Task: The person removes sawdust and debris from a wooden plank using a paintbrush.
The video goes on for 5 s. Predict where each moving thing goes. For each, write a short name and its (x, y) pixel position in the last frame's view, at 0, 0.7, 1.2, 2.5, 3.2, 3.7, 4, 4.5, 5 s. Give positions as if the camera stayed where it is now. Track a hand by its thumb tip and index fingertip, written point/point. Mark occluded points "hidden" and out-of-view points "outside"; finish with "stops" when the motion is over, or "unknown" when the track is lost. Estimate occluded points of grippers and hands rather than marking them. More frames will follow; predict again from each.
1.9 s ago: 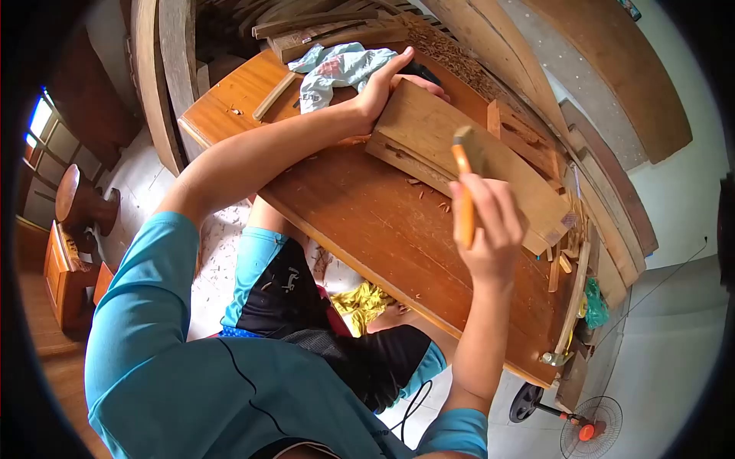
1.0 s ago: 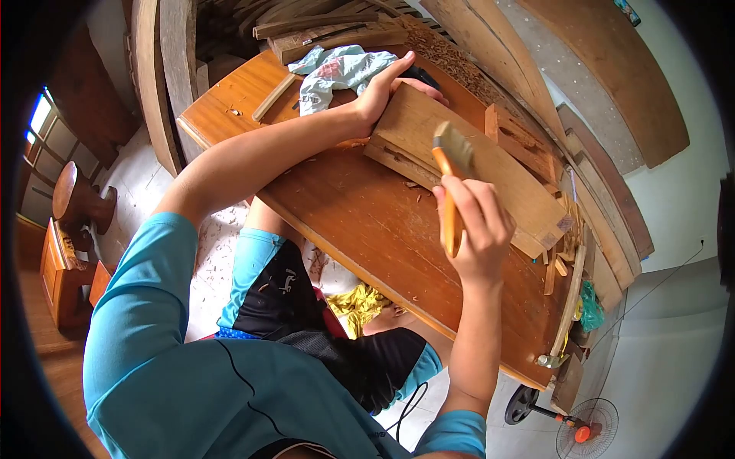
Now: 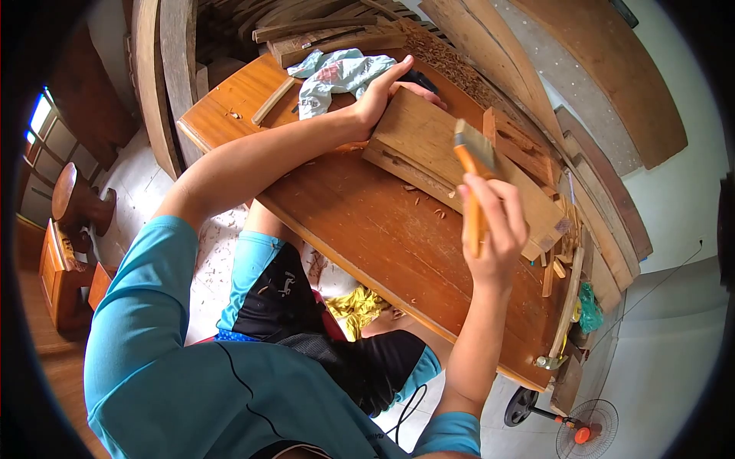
orange-handled paintbrush: (473, 179) (492, 178) (421, 192) (415, 183) (463, 179) (477, 186) (507, 174) (462, 198) (535, 192)
left hand: (408, 54)/(438, 103) (409, 54)/(440, 103) (412, 57)/(440, 105) (415, 58)/(440, 105) (413, 58)/(440, 105) (410, 57)/(438, 105) (410, 56)/(438, 104) (410, 57)/(437, 104) (431, 111)/(439, 66)
right hand: (460, 188)/(470, 178) (481, 181)/(497, 171) (413, 203)/(421, 188) (412, 194)/(421, 176) (453, 191)/(458, 177) (476, 188)/(481, 180) (500, 186)/(511, 175) (459, 198)/(466, 191) (528, 192)/(538, 184)

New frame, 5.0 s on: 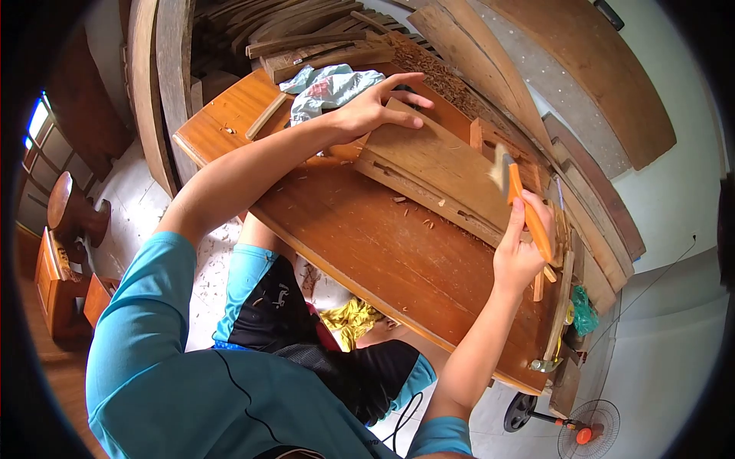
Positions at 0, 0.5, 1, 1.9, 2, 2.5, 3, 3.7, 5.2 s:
orange-handled paintbrush: (520, 199) (452, 204) (503, 198) (489, 193) (462, 202) (436, 209) (513, 197) (435, 204) (520, 215)
thick wooden plank with mortise slots: (455, 176) (444, 168) (438, 166) (439, 166) (440, 166) (440, 167) (439, 165) (445, 163) (449, 170)
left hand: (418, 125)/(426, 80) (409, 94)/(416, 70) (395, 115)/(410, 99) (384, 120)/(405, 111) (382, 120)/(402, 110) (383, 120)/(404, 110) (392, 116)/(406, 109) (388, 109)/(398, 103) (382, 137)/(409, 125)
right hand: (513, 199)/(522, 191) (444, 212)/(453, 204) (492, 201)/(504, 193) (481, 206)/(488, 200) (447, 211)/(454, 202) (428, 217)/(436, 206) (504, 201)/(516, 189) (432, 210)/(438, 199) (512, 211)/(520, 205)

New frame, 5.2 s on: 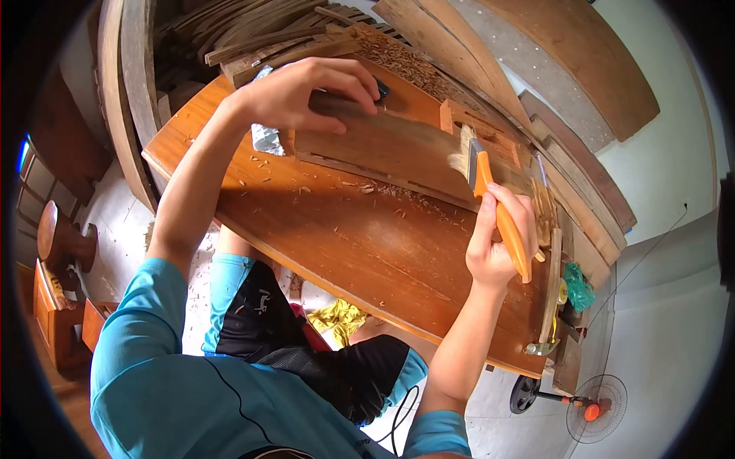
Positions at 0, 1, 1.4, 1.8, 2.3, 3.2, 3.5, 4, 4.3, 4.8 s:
orange-handled paintbrush: (491, 195) (457, 191) (506, 188) (421, 201) (498, 187) (409, 196) (473, 183) (443, 192) (410, 202) (490, 188)
left hand: (337, 128)/(364, 113) (417, 127)/(376, 104) (414, 129)/(384, 102) stops
right hand: (483, 192)/(490, 184) (450, 192)/(456, 187) (498, 191)/(503, 183) (413, 206)/(417, 198) (490, 189)/(496, 179) (403, 205)/(407, 190) (468, 188)/(474, 178) (427, 206)/(434, 196) (403, 208)/(408, 198) (480, 193)/(486, 184)

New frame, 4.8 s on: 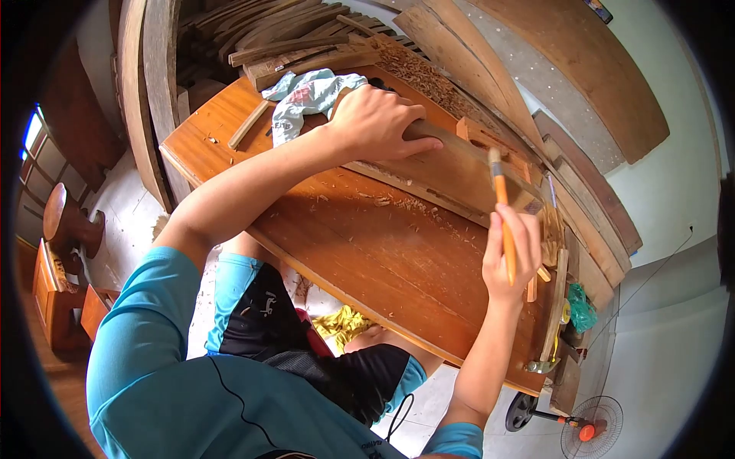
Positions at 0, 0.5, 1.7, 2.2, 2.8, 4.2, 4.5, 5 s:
orange-handled paintbrush: (503, 209) (459, 224) (491, 214) (467, 221) (521, 209) (458, 218) (478, 215) (471, 205)
right hand: (494, 213)/(500, 204) (449, 233)/(455, 224) (487, 221)/(493, 209) (458, 230)/(465, 219) (510, 213)/(520, 200) (452, 231)/(452, 214) (475, 223)/(480, 209) (464, 225)/(465, 203)

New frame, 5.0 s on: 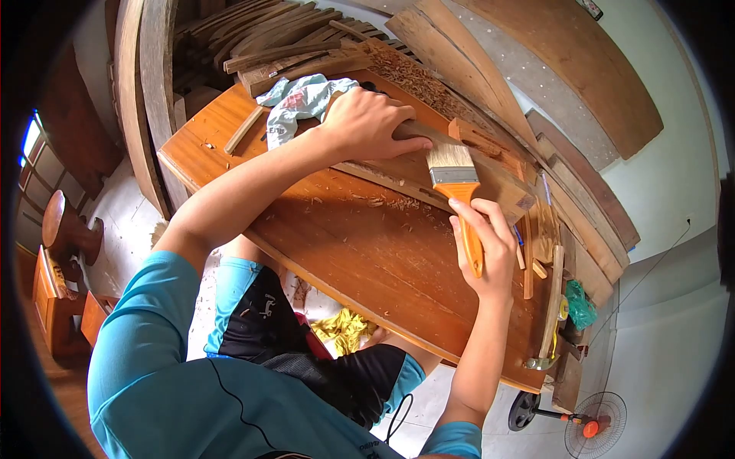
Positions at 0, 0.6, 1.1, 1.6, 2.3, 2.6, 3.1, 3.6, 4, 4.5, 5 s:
orange-handled paintbrush: (462, 202) (452, 212) (476, 203) (478, 211) (464, 224) (504, 212) (490, 215) (511, 211) (506, 211) (493, 233) (525, 213)
right hand: (455, 222)/(455, 200) (449, 221)/(453, 207) (466, 218)/(470, 202) (474, 219)/(478, 208) (460, 229)/(464, 223) (498, 213)/(502, 204) (484, 221)/(487, 215) (507, 214)/(509, 206) (501, 216)/(503, 208) (478, 226)/(480, 221) (522, 224)/(530, 205)

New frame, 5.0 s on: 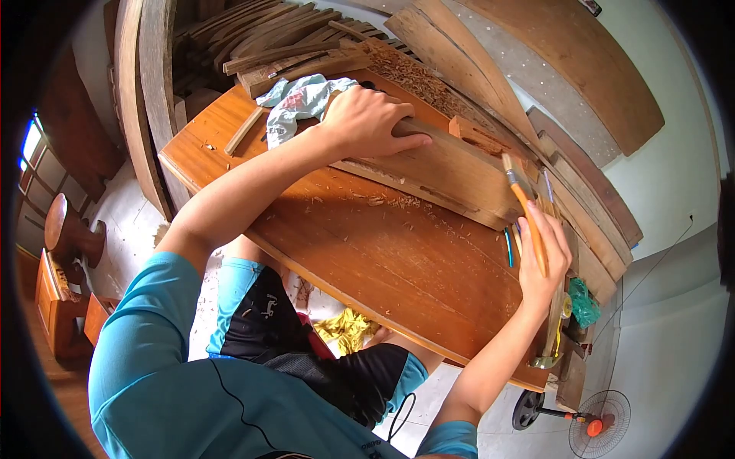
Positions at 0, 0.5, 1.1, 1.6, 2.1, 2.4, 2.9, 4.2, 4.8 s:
orange-handled paintbrush: (526, 209) (508, 218) (508, 221) (523, 213) (513, 232) (510, 230) (539, 217) (528, 230) (514, 216)
right hand: (524, 220)/(532, 201) (505, 235)/(508, 215) (507, 226)/(507, 212) (521, 223)/(522, 208) (512, 234)/(513, 226) (509, 232)/(510, 223) (535, 222)/(536, 210) (540, 213)/(529, 221) (522, 217)/(520, 206)

